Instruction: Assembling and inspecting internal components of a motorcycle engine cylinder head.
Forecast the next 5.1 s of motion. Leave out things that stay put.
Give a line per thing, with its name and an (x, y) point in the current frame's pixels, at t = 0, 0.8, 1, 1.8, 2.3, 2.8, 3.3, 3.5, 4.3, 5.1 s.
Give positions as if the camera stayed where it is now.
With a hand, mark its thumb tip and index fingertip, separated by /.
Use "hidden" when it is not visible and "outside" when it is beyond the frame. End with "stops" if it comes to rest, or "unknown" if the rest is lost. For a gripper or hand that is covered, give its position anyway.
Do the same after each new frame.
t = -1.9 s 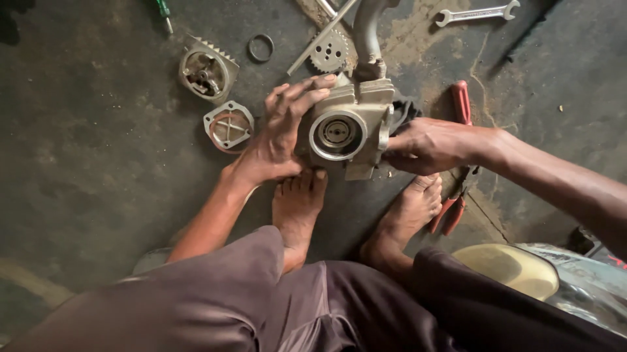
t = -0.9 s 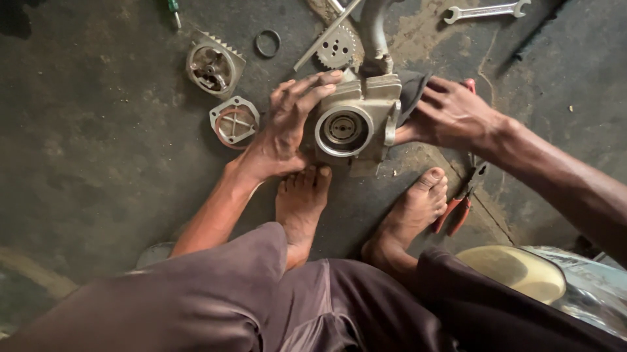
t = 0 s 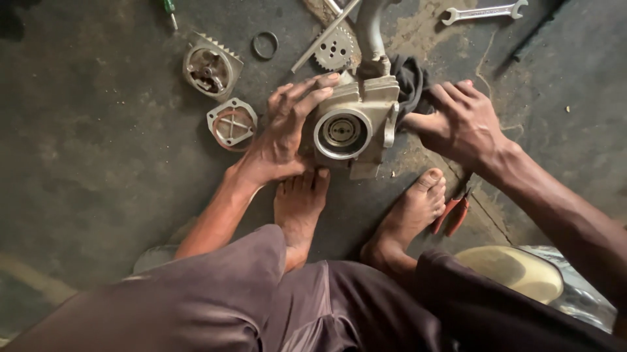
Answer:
dark grey cloth rag: (410, 86) (416, 92) (418, 95) (414, 114) (414, 114) (408, 117) (404, 114) (406, 111) (406, 111) (396, 103)
left hand: (325, 158)/(327, 93) (316, 152)/(327, 92) (318, 159)/(330, 92) (329, 158)/(326, 92) (331, 153)/(326, 91) (319, 155)/(323, 97) (321, 157)/(323, 94) (332, 152)/(322, 93) (338, 167)/(320, 94) (327, 146)/(319, 92)
right hand: (426, 123)/(405, 121) (396, 156)/(389, 142) (415, 152)/(387, 156) (425, 167)/(403, 162) (363, 178)/(362, 122) (342, 177)/(354, 123) (373, 170)/(370, 157) (345, 172)/(347, 138) (336, 183)/(323, 142) (352, 149)/(352, 132)

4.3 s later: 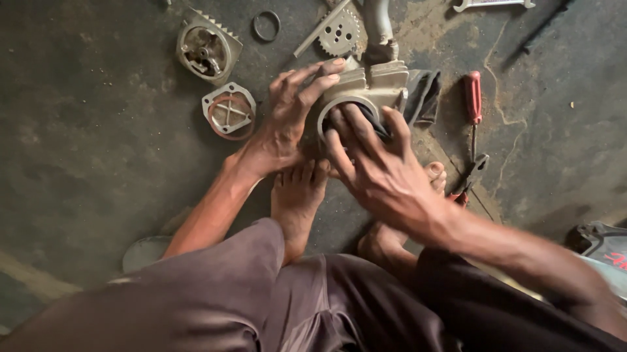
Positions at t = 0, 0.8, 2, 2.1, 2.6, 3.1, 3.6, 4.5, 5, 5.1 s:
dark grey cloth rag: (421, 100) (416, 90) (404, 106) (403, 106) (412, 104) (412, 106) (416, 105) (414, 108) (422, 100) (422, 96)
left hand: (347, 157)/(333, 78) (335, 135)/(332, 76) (340, 140)/(333, 77) (337, 141)/(333, 77) (340, 138)/(333, 77) (334, 135)/(331, 78) (337, 135)/(335, 78) (341, 136)/(333, 79) (349, 151)/(335, 79) (343, 144)/(334, 80)
right hand: (344, 173)/(332, 130) (365, 138)/(368, 120) (336, 172)/(343, 123) (333, 173)/(341, 125) (343, 176)/(336, 135) (342, 177)/(341, 121) (346, 171)/(333, 126) (329, 173)/(350, 117) (344, 174)/(337, 127) (361, 164)/(334, 131)

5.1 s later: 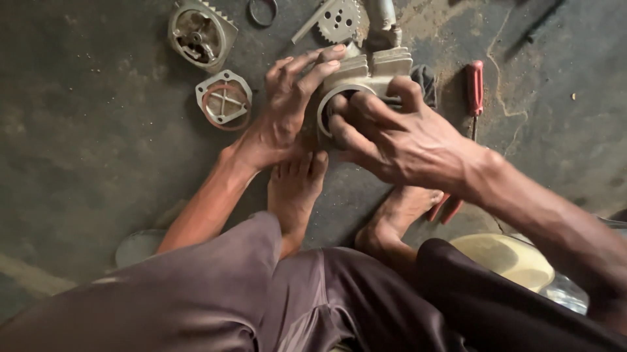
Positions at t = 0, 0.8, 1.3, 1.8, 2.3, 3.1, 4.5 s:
dark grey cloth rag: (424, 83) (419, 79) (419, 76) (420, 82) (416, 84) (337, 119) (334, 115)
left hand: (342, 135)/(332, 66) (333, 132)/(327, 66) (332, 125)/(327, 63) stops
right hand: (360, 156)/(332, 121) (372, 138)/(363, 93) (344, 128)/(351, 101) (335, 116)/(328, 99) (332, 113)/(327, 107) (349, 124)/(347, 105) (344, 122)/(344, 105)

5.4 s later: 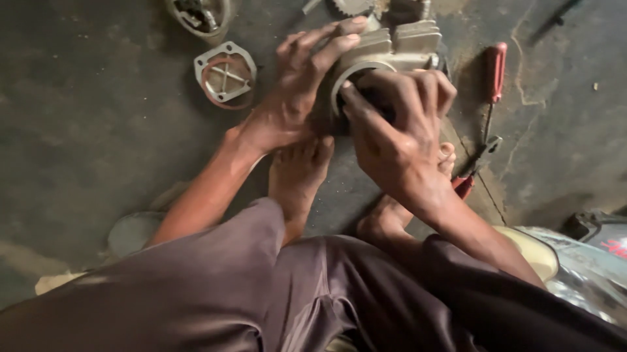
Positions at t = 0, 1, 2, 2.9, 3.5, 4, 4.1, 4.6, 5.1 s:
dark grey cloth rag: (372, 100) (365, 85) (369, 86) (361, 92) (361, 99) (361, 101) (362, 101) (363, 104) (368, 103)
left hand: (355, 104)/(345, 44) (352, 103)/(345, 46) (351, 104)/(346, 44) (351, 119)/(341, 45) (355, 123)/(343, 47) (355, 129)/(344, 47) (353, 124)/(344, 46) (356, 119)/(345, 48) (355, 117)/(345, 48)
right hand: (356, 110)/(342, 93) (347, 122)/(345, 96) (344, 128)/(339, 95) (384, 144)/(347, 120) (391, 145)/(349, 136) (394, 140)/(366, 128) (388, 142)/(364, 129) (378, 149)/(360, 131) (406, 142)/(378, 119)

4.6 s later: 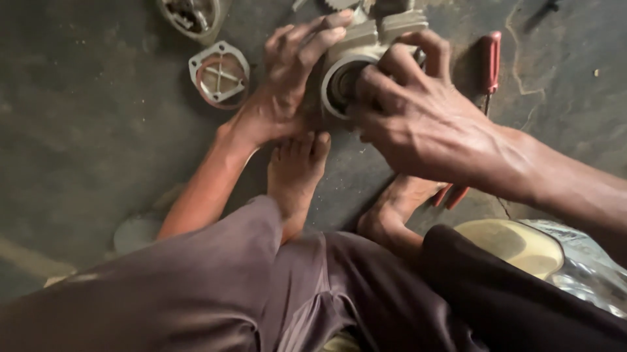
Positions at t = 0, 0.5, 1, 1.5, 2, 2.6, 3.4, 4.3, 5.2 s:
dark grey cloth rag: (353, 96) (360, 95) (380, 123) (461, 61) (414, 122) (409, 129) (416, 127) (446, 78) (425, 91)
aluminium engine cylinder head: (370, 65) (371, 63) (374, 72) (374, 75) (375, 74) (372, 75) (373, 76) (372, 75) (368, 81)
left hand: (348, 112)/(331, 40) (347, 110)/(331, 40) (338, 113)/(334, 41) (339, 115)/(333, 38) (342, 116)/(333, 38) (333, 118)/(330, 40) (329, 108)/(331, 42) (341, 120)/(329, 41) (335, 124)/(332, 38)
right hand: (370, 140)/(351, 123) (398, 133)/(370, 111) (423, 135)/(378, 115) (497, 60)/(499, 43) (409, 140)/(389, 103) (410, 146)/(388, 100) (409, 153)/(387, 124) (426, 95)/(456, 70) (408, 151)/(429, 26)

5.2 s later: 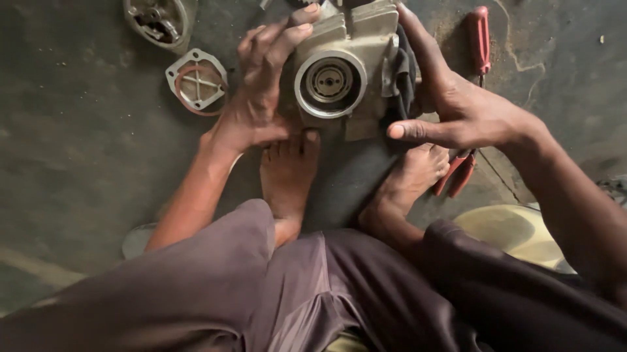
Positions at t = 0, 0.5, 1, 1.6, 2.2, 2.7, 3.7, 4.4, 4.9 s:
dark grey cloth rag: (404, 78) (482, 42) (423, 54) (390, 72) (407, 62) (411, 48) (406, 98) (420, 56) (393, 28)
aluminium engine cylinder head: (347, 72) (351, 68) (346, 70) (337, 65) (336, 67) (336, 66) (342, 66) (337, 61) (339, 59)
left hand: (320, 118)/(301, 31) (317, 111)/(307, 32) (318, 117)/(301, 31) (321, 112)/(298, 21) (325, 123)/(294, 25) (317, 105)/(300, 22) (309, 111)/(303, 25) (322, 108)/(300, 13) (322, 110)/(304, 11)
right hand: (392, 142)/(402, 8) (486, 70)/(479, 46) (415, 107)/(422, 89) (386, 126)/(390, 109) (416, 93)/(406, 68) (401, 82)/(410, 43) (388, 150)/(399, 64) (448, 65)/(447, 19) (379, 57)/(377, 44)

